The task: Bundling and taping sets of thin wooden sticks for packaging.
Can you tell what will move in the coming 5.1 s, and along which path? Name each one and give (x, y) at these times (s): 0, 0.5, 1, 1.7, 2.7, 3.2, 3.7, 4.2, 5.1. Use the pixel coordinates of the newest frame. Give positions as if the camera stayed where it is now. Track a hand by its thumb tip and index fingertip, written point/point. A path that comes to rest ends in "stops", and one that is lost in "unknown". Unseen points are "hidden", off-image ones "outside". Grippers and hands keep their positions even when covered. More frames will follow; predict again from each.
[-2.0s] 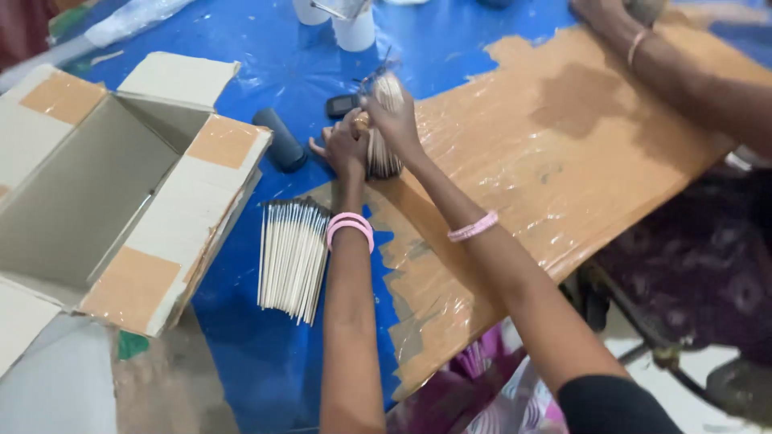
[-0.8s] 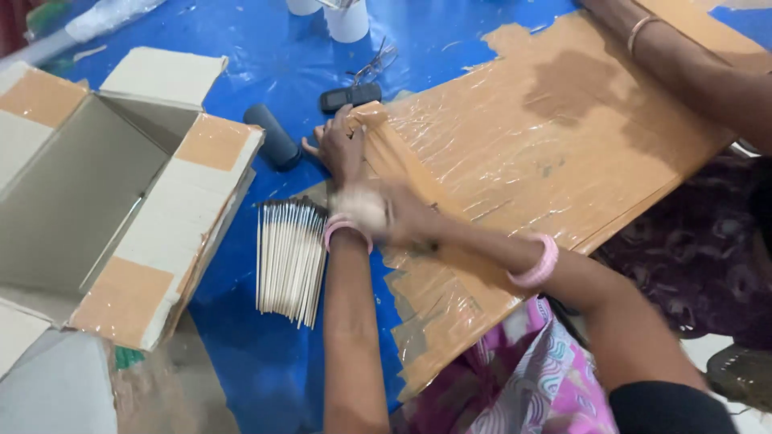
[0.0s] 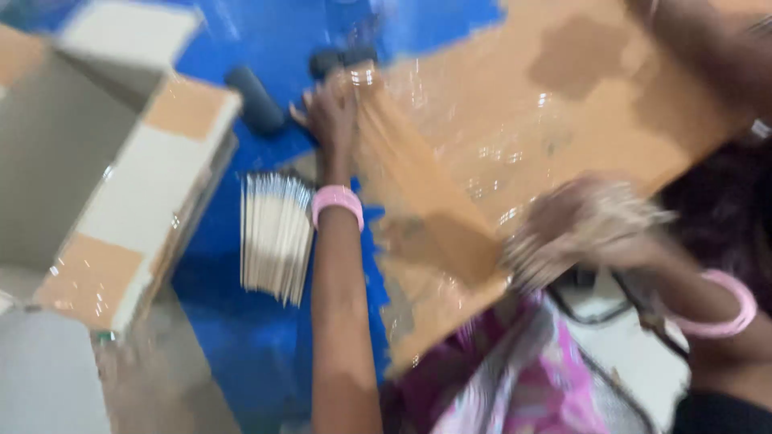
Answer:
bundle of thin dark-tipped wooden sticks: (579, 237) (519, 213) (485, 206) (516, 286) (497, 282) (513, 169) (555, 185) (421, 132) (502, 224)
right hand: (521, 273)/(505, 264) (495, 229)/(506, 219) (475, 178)/(474, 171) (498, 291)/(504, 278) (467, 226)/(471, 213) (479, 176)/(492, 165) (495, 199)/(499, 187) (410, 110)/(411, 93) (501, 210)/(498, 202)

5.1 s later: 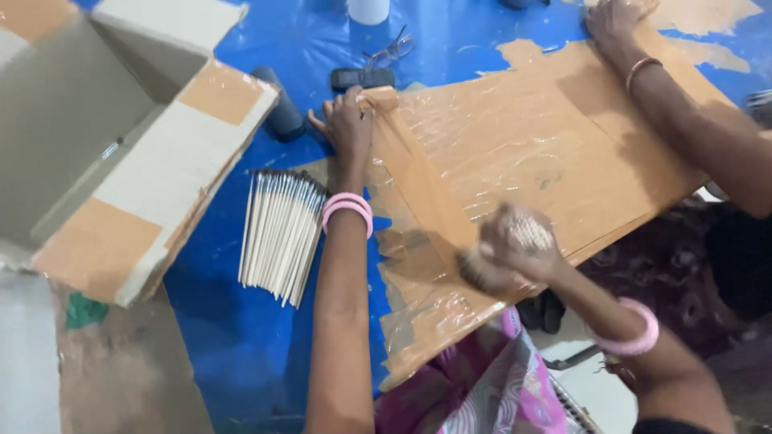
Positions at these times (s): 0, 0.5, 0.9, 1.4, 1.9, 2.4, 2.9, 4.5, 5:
bundle of thin dark-tipped wooden sticks: (504, 248) (389, 119) (536, 243) (489, 220) (480, 226) (483, 267) (503, 243) (506, 241) (380, 125)
left hand: (369, 113)/(356, 91) (360, 108)/(349, 91) (355, 112)/(345, 92) (358, 111)/(345, 89) (361, 115)/(348, 91) (360, 115)/(348, 92) (356, 112)/(344, 89) (358, 108)/(349, 88) (351, 113)/(341, 90)
right hand: (503, 235)/(501, 227) (377, 108)/(383, 100) (503, 246)/(508, 239) (493, 216)/(492, 219) (455, 254)/(441, 228) (481, 292)/(468, 281) (495, 232)/(501, 226) (534, 189)/(519, 185) (366, 106)/(372, 103)

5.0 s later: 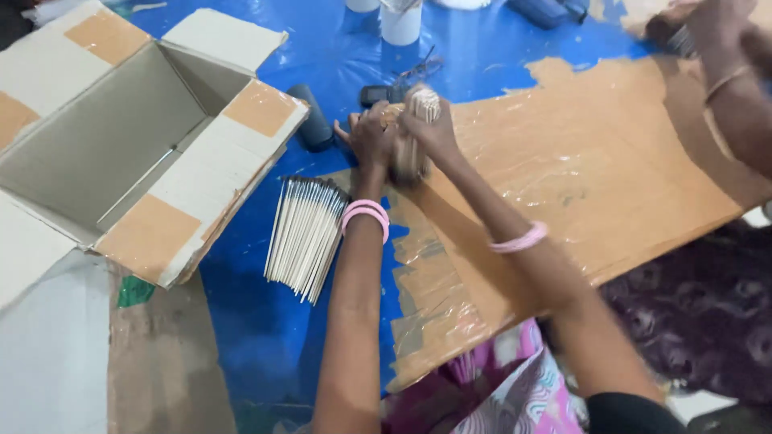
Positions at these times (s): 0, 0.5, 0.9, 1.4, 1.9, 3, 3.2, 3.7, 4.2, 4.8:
bundle of thin dark-tipped wooden sticks: (415, 133) (570, 286) (565, 259) (504, 200) (447, 206) (467, 230) (564, 325) (529, 139) (530, 129) (546, 134)
left hand: (388, 122)/(380, 100) (386, 126)/(378, 105) (385, 129)/(377, 110) (386, 123)/(377, 103) (390, 128)/(380, 109) (391, 123)/(381, 101) (391, 127)/(382, 106) (388, 125)/(384, 100) (391, 127)/(385, 100) (290, 235)/(264, 216)
right hand: (403, 114)/(408, 112) (567, 287)/(577, 281) (533, 266)/(549, 260) (500, 186)/(495, 185) (430, 196)/(432, 183) (458, 214)/(453, 198) (537, 335)/(562, 337) (478, 159)/(480, 135) (464, 158)/(465, 113) (463, 161)/(460, 149)

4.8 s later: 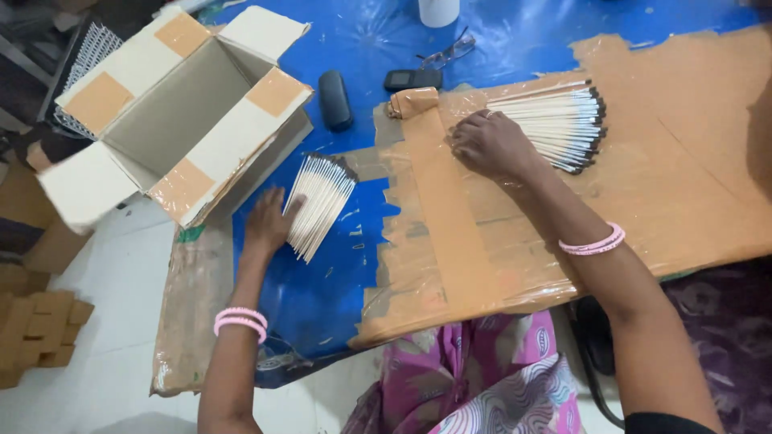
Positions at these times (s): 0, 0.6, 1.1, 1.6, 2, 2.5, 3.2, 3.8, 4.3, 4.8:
bundle of thin dark-tipped wooden sticks: (317, 205) (330, 163) (441, 181) (460, 168) (422, 122) (549, 325) (434, 99) (537, 257) (531, 258) (497, 252)
left hand: (306, 204)/(289, 187) (338, 174)/(326, 155) (429, 194)/(433, 197) (425, 95)/(417, 75) (432, 102)/(429, 85) (440, 104)/(437, 86) (430, 98)/(427, 85) (428, 104)/(422, 86) (424, 110)/(416, 90) (425, 110)/(417, 92)
right hand: (460, 149)/(459, 138) (467, 146)/(468, 144) (438, 170)/(417, 157) (441, 165)/(448, 155) (407, 80)/(418, 70) (549, 313)/(549, 299) (424, 73)/(434, 64) (525, 265)/(534, 245) (532, 249)/(559, 248) (490, 245)/(506, 242)

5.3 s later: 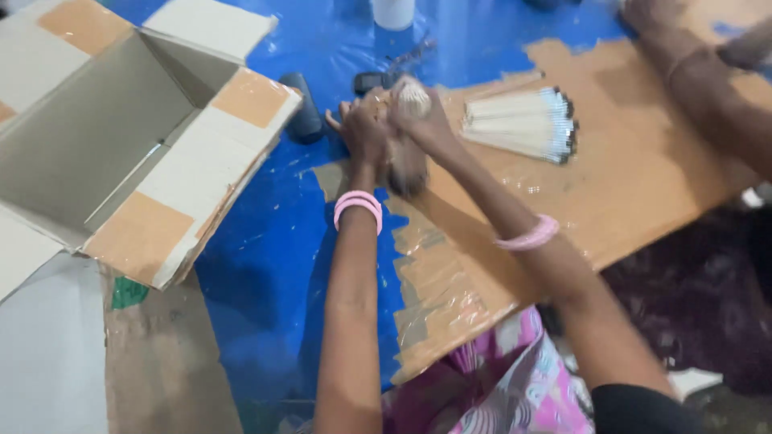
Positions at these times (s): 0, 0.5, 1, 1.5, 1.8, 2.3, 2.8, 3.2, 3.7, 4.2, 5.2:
bundle of thin dark-tipped wooden sticks: (409, 139) (538, 266) (414, 118) (559, 272) (435, 143) (514, 304) (569, 240) (537, 274) (404, 111) (554, 305) (495, 184)
right hand: (401, 114)/(406, 110) (527, 253)/(532, 245) (393, 104)/(398, 93) (567, 268)/(577, 270) (411, 124)/(420, 124) (489, 307)/(495, 288) (527, 241)/(546, 234) (516, 278)/(528, 269) (377, 90)/(389, 75) (528, 323)/(536, 315) (443, 203)/(448, 194)

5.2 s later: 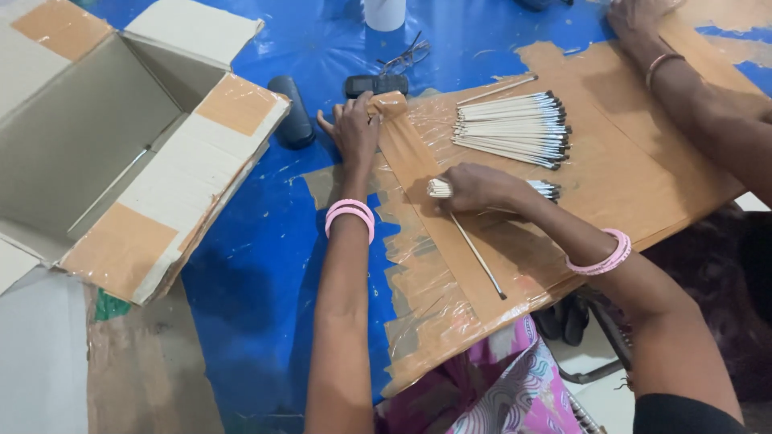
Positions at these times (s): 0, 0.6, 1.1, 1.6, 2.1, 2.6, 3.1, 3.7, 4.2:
bundle of thin dark-tipped wooden sticks: (492, 190) (470, 219) (472, 218) (452, 258) (500, 228) (393, 86) (592, 291) (323, 187) (308, 232)
single thin dark-tipped wooden stick: (475, 253) (475, 267) (456, 283) hidden hidden hidden hidden hidden hidden
left hand: (377, 119)/(368, 95) (375, 120)/(368, 96) (374, 119)/(365, 94) (374, 118)/(365, 93) (372, 115)/(362, 91) (373, 108)/(365, 92) (370, 106)/(362, 84) (390, 118)/(368, 90) (392, 114)/(386, 106)
right hand: (440, 211)/(444, 200) (426, 246)/(413, 228) (425, 255)/(421, 241) (410, 302)/(402, 273) (490, 212)/(499, 199) (366, 67)/(380, 61) (550, 325)/(537, 296) (308, 230)/(294, 230) (388, 131)/(385, 119)

